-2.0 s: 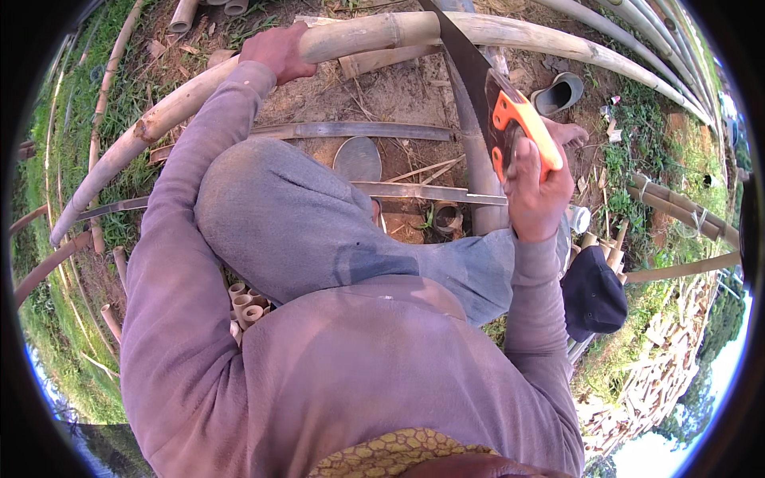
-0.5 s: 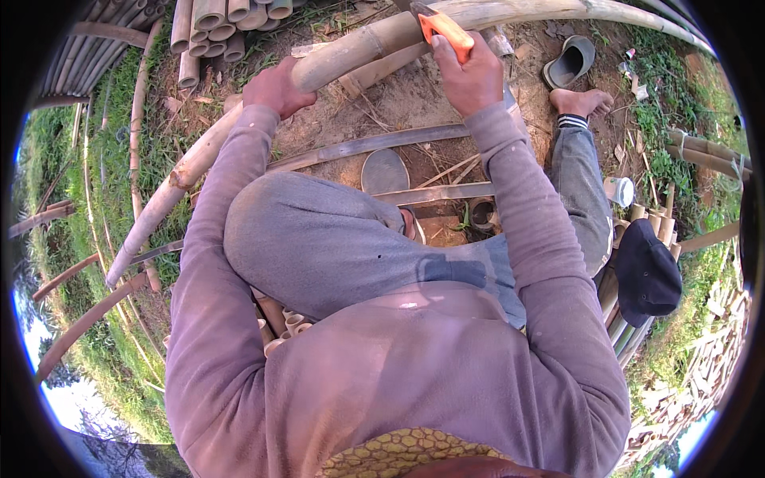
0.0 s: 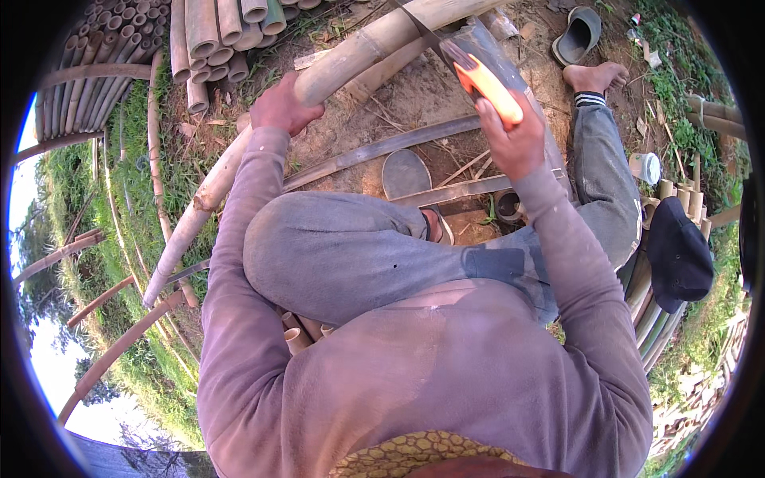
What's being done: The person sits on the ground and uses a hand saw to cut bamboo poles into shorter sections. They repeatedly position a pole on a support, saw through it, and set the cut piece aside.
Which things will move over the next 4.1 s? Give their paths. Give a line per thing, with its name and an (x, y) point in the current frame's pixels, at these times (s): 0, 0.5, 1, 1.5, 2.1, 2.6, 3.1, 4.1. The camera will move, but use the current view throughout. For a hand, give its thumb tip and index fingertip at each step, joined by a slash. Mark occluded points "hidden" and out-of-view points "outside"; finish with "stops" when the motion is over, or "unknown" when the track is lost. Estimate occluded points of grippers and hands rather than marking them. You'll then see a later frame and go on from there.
hand saw with orange handle: (454, 55) (501, 127) (513, 133) (485, 96) (505, 130) (416, 22) (500, 124) (484, 107)
long pale bamboo pole: (466, 6) (457, 8) (445, 8) (442, 6) (438, 11) outside outside (451, 1)
right hand: (476, 105)/(486, 96) (521, 196)/(533, 177) (537, 212)/(550, 192) (513, 174)/(527, 155) (523, 200)/(535, 184) (430, 57)/(443, 51) (536, 192)/(549, 150) (510, 168)/(525, 131)

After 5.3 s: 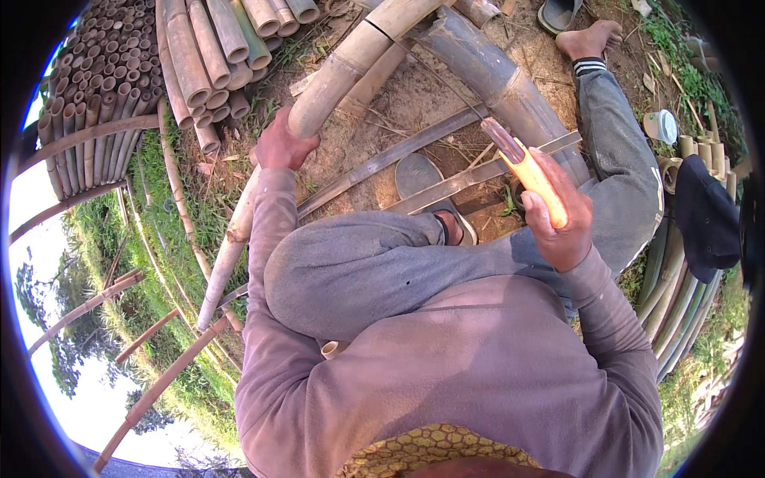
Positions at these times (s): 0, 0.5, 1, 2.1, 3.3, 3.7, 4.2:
hand saw with orange handle: (488, 125) (418, 67) (426, 94) stops
shorter bamboo pole section: (257, 179) (245, 202) (250, 256) (317, 53) outside outside outside
long pale bamboo pole: (406, 12) outside outside stops
left hand: (316, 139)/(292, 109) (307, 156)/(281, 125) (344, 191)/(307, 149) (343, 53)/(370, 37) (319, 100)/(343, 93) (294, 14)/(302, 26) (324, 29)/(309, 30)
right hand: (515, 178)/(522, 138) (448, 123)/(452, 84) (426, 119)/(378, 99) (679, 230)/(698, 183) (307, 86)/(329, 56) (479, 153)/(470, 120) (542, 179)/(542, 150)

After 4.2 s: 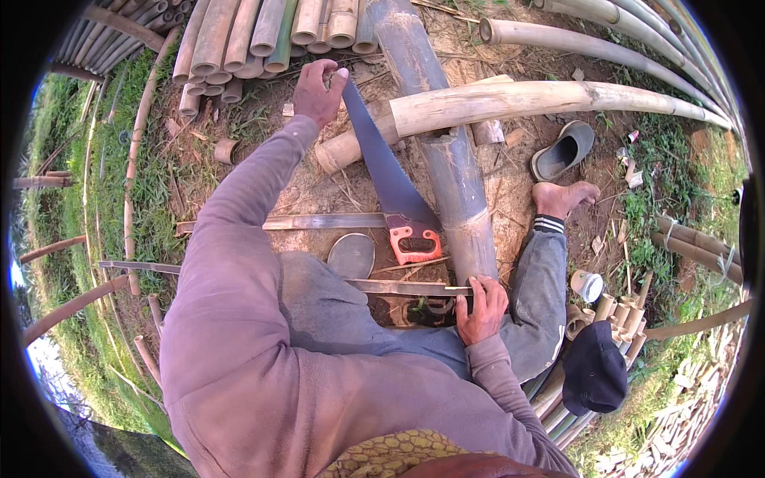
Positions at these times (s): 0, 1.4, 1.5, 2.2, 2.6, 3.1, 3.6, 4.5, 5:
hand saw with orange handle: (394, 189) (394, 189) (394, 189) (410, 181) (410, 184) (391, 196) stops
long pale bamboo pole: (550, 97) (377, 142) (320, 149) (294, 147) (273, 142) stops
long thin bamboo strip: (371, 287) (371, 287) (371, 287) (371, 287) (371, 287) (371, 287) (371, 287) (228, 179) (253, 170)
dark flat bamboo slat: (305, 221) (305, 221) (305, 221) (305, 221) (305, 221) (255, 219) (261, 200) (283, 173) (283, 173)
left hand: (351, 74)/(338, 63) (192, 244)/(206, 198) (158, 214)/(177, 187) (138, 215)/(152, 204) (199, 183)/(184, 192) (249, 223)/(258, 209) (244, 233)/(238, 207) (280, 181)/(271, 183) (313, 183)/(298, 180)
right hand: (460, 299)/(472, 278) (281, 180)/(285, 164) (271, 225)/(283, 203) (411, 265)/(423, 246) (408, 245)/(416, 231) (418, 234)/(422, 215) (394, 292)/(401, 263) (470, 199)/(474, 176) (519, 187)/(525, 156)

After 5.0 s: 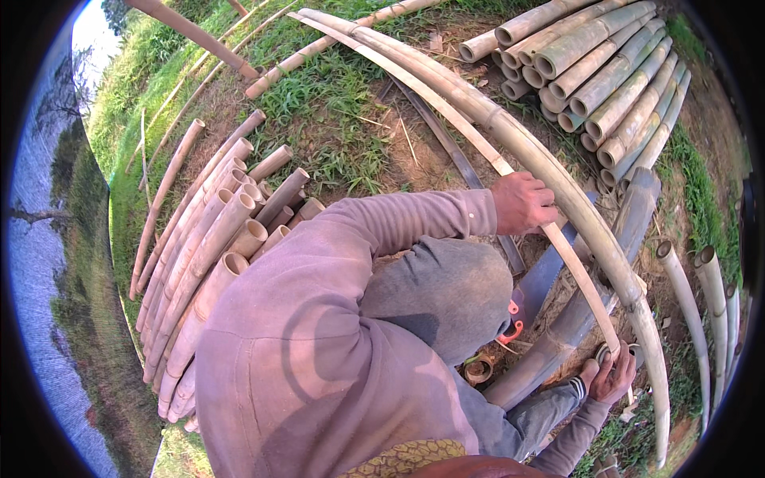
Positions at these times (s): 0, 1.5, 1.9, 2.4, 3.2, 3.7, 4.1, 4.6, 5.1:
hand saw with orange handle: (537, 281) (537, 281) (523, 265) (518, 363) (563, 418) (564, 414) (559, 415) (561, 422) (584, 440)
long pale bamboo pole: (562, 189) (607, 264) (607, 262) (610, 260) (613, 270) (612, 266) (612, 269) (614, 270) (618, 268)
long thin bamboo strip: (496, 161) (620, 257) (607, 238) (608, 238) (606, 235) (602, 229) (601, 228) (601, 227) (434, 186)
left hand: (539, 228)/(539, 217) (572, 236)/(606, 223) (572, 230)/(607, 220) (572, 224)/(606, 212) (570, 224)/(605, 214) (570, 223)/(603, 212) (571, 223)/(605, 213) (574, 225)/(605, 216) (556, 216)/(590, 196)
right hand: (609, 354)/(625, 341) (621, 309)/(641, 301) (484, 322)/(491, 317) (480, 415)/(491, 408) (520, 454)/(523, 447) (521, 450)/(522, 444) (519, 449)/(520, 443) (519, 462)/(516, 454) (539, 463)/(540, 459)

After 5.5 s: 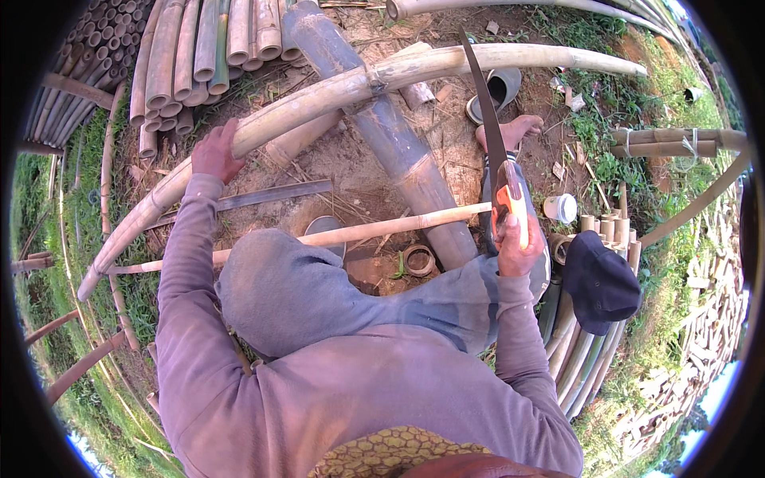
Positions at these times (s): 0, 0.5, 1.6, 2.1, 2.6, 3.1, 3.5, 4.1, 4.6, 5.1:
hand saw with orange handle: (497, 155) (464, 145) (442, 127) (451, 146) (450, 142) (419, 83) (432, 101) (430, 99) (410, 63) (411, 62)
long pale bamboo pole: (353, 86) (325, 95) (317, 100) (315, 100) (315, 100) (350, 84) (334, 93) stops
left hand: (240, 159)/(234, 120) (232, 182)/(221, 146) (387, 60)/(367, 60) (390, 63)/(366, 60) (387, 63)/(364, 60) (357, 88)/(336, 50) (328, 114)/(310, 92) (328, 113)/(313, 90) (328, 114)/(315, 90) (337, 111)/(319, 89)
right hand: (509, 217)/(507, 215) (475, 219)/(482, 206) (469, 192)/(482, 164) (478, 205)/(485, 180) (478, 202)/(485, 175) (443, 133)/(452, 111) (459, 151)/(469, 126) (459, 143)/(466, 122) (441, 101)/(448, 82) (439, 96)/(446, 81)

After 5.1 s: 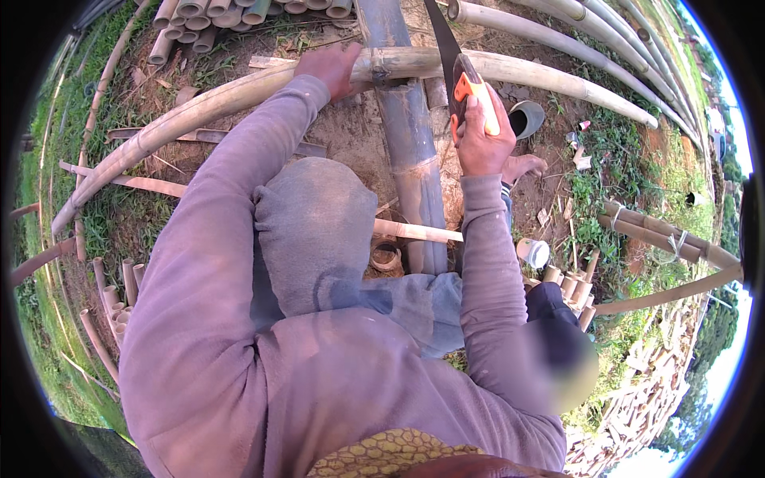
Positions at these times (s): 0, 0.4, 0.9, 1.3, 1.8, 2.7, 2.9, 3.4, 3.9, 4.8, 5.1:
hand saw with orange handle: (454, 66) (466, 172) (467, 183) (452, 74) (449, 56) (467, 187) (453, 70) (460, 146) (462, 179) (452, 91) (470, 176)
left hand: (359, 83)/(351, 55) (349, 84)/(344, 56) (347, 85)/(344, 56) (351, 82)/(348, 53) (349, 82)/(349, 52) (347, 84)/(344, 56) (351, 84)/(350, 55) (354, 82)/(346, 55) (353, 81)/(346, 54) (341, 81)/(343, 50) (345, 80)/(348, 49)
right hand: (468, 108)/(480, 96) (475, 231)/(485, 208) (476, 241)/(488, 218) (469, 118)/(482, 101) (466, 88)/(473, 76) (481, 247)/(490, 222) (471, 123)/(480, 108) (478, 201)/(487, 180) (474, 237)/(486, 213) (473, 135)/(482, 119) (487, 228)/(491, 206)

